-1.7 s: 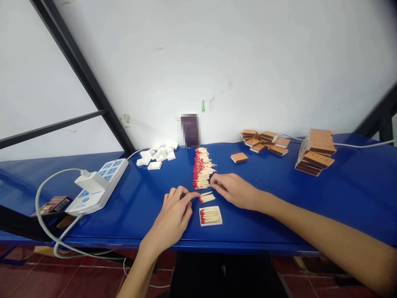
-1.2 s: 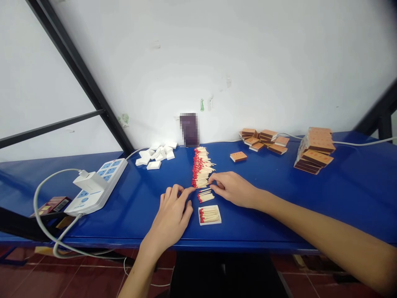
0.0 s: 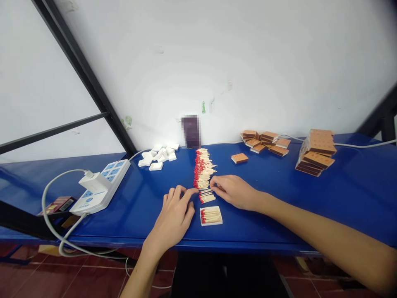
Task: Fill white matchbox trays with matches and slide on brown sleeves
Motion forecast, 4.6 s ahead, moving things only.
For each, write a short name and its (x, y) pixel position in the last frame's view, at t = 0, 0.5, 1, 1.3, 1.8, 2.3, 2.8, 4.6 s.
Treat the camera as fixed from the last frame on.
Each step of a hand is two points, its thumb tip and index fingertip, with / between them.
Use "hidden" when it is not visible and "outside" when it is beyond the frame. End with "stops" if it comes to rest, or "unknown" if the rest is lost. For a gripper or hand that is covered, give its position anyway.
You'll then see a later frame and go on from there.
small bunch of red-tipped matches: (207, 197) (207, 197) (207, 197) (207, 196) (205, 196) (205, 195) (207, 193) (210, 214)
left hand: (191, 202)/(201, 189) (193, 202)/(202, 191) (199, 202)/(203, 192) (204, 199)/(202, 196) (203, 197)/(201, 199) (205, 197)/(202, 199) (199, 196)/(201, 195) unknown
right hand: (214, 188)/(214, 192) (212, 191)/(213, 194) (211, 199)/(210, 195) (210, 198)/(211, 197) (210, 197)/(211, 197) (211, 195)/(213, 198) (210, 196)/(215, 198) (211, 218)/(213, 222)

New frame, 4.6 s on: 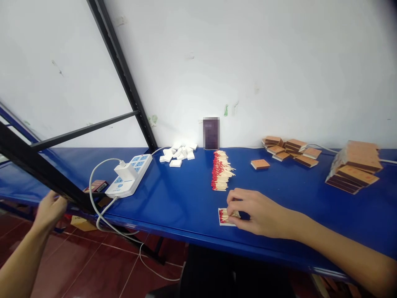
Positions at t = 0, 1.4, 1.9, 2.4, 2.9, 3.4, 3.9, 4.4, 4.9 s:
white matchbox tray: (227, 217) (227, 217) (227, 217) (227, 217) (227, 217) (227, 217) (228, 218) (235, 231) (233, 226)
small bunch of red-tipped matches: (230, 214) (231, 214) (231, 214) (231, 214) (231, 213) (228, 214) (228, 216) (234, 228) (234, 224)
dark red cigarette pack: (96, 186) (131, 288) outside hidden hidden hidden hidden hidden hidden
right hand: (231, 218)/(233, 222) (231, 216)/(235, 221) (231, 216)/(235, 220) (234, 215)/(236, 220) (234, 217)/(239, 221) (232, 212)/(233, 214) (235, 215)/(235, 218) (237, 229)/(243, 225) (237, 225)/(239, 222)

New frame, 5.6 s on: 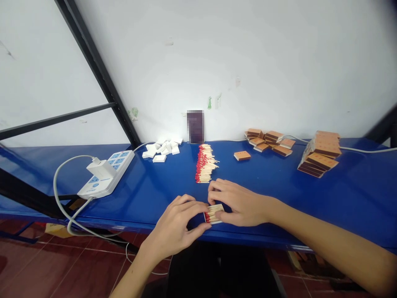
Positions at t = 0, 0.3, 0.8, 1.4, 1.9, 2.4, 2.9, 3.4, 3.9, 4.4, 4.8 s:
small bunch of red-tipped matches: hidden hidden hidden (204, 184) (204, 189) (205, 188) (205, 188) (205, 188) (206, 190) stops
left hand: (209, 225)/(211, 215) (209, 224)/(211, 212) (207, 219)/(209, 208) (196, 194)/(199, 184) (196, 195)/(200, 185) (196, 195)/(200, 186) (197, 196)/(203, 186) (197, 196)/(201, 185) (197, 196)/(201, 185) (199, 198)/(205, 186) (199, 198)/(206, 187)
right hand: (218, 212)/(217, 210) (216, 209)/(215, 209) (214, 185)/(207, 184) (211, 186)/(208, 186) (213, 188)/(212, 192) (210, 185)/(208, 187) (211, 182)/(210, 184) (212, 184)/(213, 187) (215, 187)/(214, 189) (212, 183)/(207, 186) (210, 185)/(211, 188)

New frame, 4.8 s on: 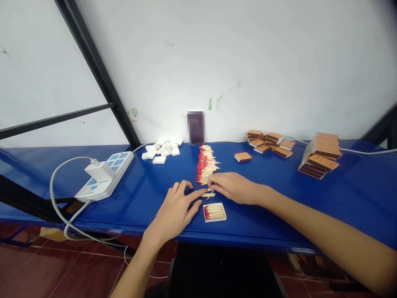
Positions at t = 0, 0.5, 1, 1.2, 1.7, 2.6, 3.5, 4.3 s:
left hand: (200, 200)/(207, 189) (201, 200)/(206, 189) (200, 200)/(205, 189) (199, 199)/(205, 195) (208, 197)/(206, 199) (201, 186)/(203, 185) (204, 194)/(202, 196) (207, 194)/(202, 198)

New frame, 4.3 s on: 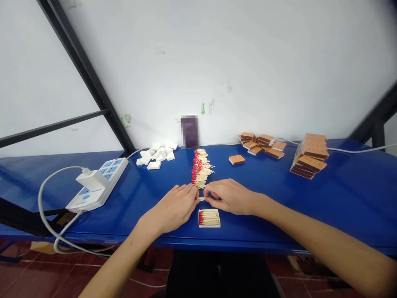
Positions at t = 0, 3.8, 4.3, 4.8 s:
brown matchbox sleeve: (236, 160) (232, 204) (228, 218) (227, 213)
right hand: (209, 199)/(210, 202) (237, 216)/(226, 201) (236, 237)/(218, 211) (230, 231)/(215, 208)

